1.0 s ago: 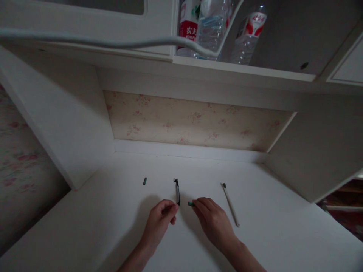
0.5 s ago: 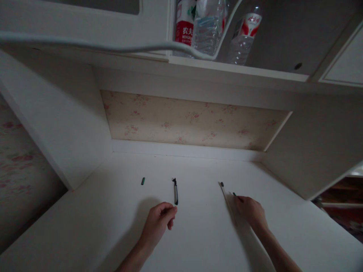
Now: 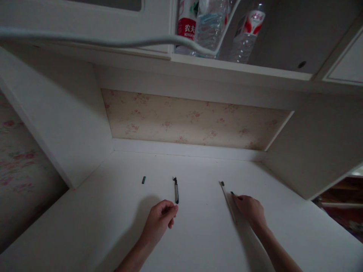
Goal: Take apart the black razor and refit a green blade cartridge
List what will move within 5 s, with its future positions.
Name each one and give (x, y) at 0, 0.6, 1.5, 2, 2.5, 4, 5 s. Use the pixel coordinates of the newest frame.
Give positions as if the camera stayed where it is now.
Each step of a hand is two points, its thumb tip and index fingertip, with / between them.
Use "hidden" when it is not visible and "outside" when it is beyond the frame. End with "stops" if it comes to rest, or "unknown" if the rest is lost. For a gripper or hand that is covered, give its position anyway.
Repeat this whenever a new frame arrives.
black razor handle: (176, 190) (176, 190) (175, 185) (185, 195) (184, 206) (181, 222) (181, 222)
green blade cartridge: (143, 180) (143, 180) (143, 179) (152, 184) (167, 193) (171, 200) (173, 202)
left hand: (178, 206)/(175, 214) (175, 205)/(173, 206) (144, 183)/(149, 175) (156, 181)/(159, 180) (162, 194)/(166, 190) (166, 205)/(169, 196) (168, 208)/(173, 198)
right hand: (235, 196)/(236, 201) (233, 193)/(234, 200) (173, 187)/(177, 187) (184, 186)/(181, 191) (184, 196)/(179, 199) (179, 210)/(179, 227) (178, 211)/(178, 226)

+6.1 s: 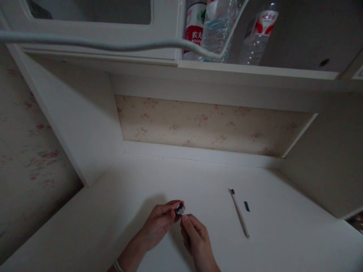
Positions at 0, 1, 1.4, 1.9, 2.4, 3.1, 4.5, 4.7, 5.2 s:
black razor handle: (185, 227) (185, 229) (185, 229) (186, 228) (186, 231) (185, 229) (184, 233) (184, 234) (181, 234)

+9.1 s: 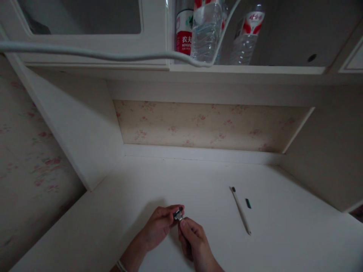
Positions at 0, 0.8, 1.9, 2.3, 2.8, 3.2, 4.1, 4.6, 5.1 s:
right hand: (182, 219)/(182, 236) (183, 218)/(183, 234) (184, 214)/(180, 230) (184, 215)/(180, 233) (185, 214)/(177, 227) (183, 214)/(177, 226) (183, 215)/(184, 233) stops

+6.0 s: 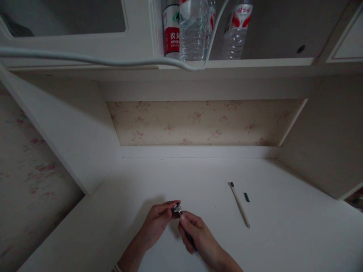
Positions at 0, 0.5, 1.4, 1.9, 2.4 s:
black razor handle: (186, 230) (185, 227) (191, 222) (184, 232) (215, 198)
green blade cartridge: (176, 208) (177, 207) (185, 203) (176, 207) (209, 186)
left hand: (171, 211)/(175, 205) (174, 208)/(177, 205) (179, 211)/(181, 203) stops
right hand: (181, 214)/(179, 231) (181, 212)/(174, 215) (185, 217)/(184, 210) (179, 223)/(178, 219) (213, 197)/(211, 196)

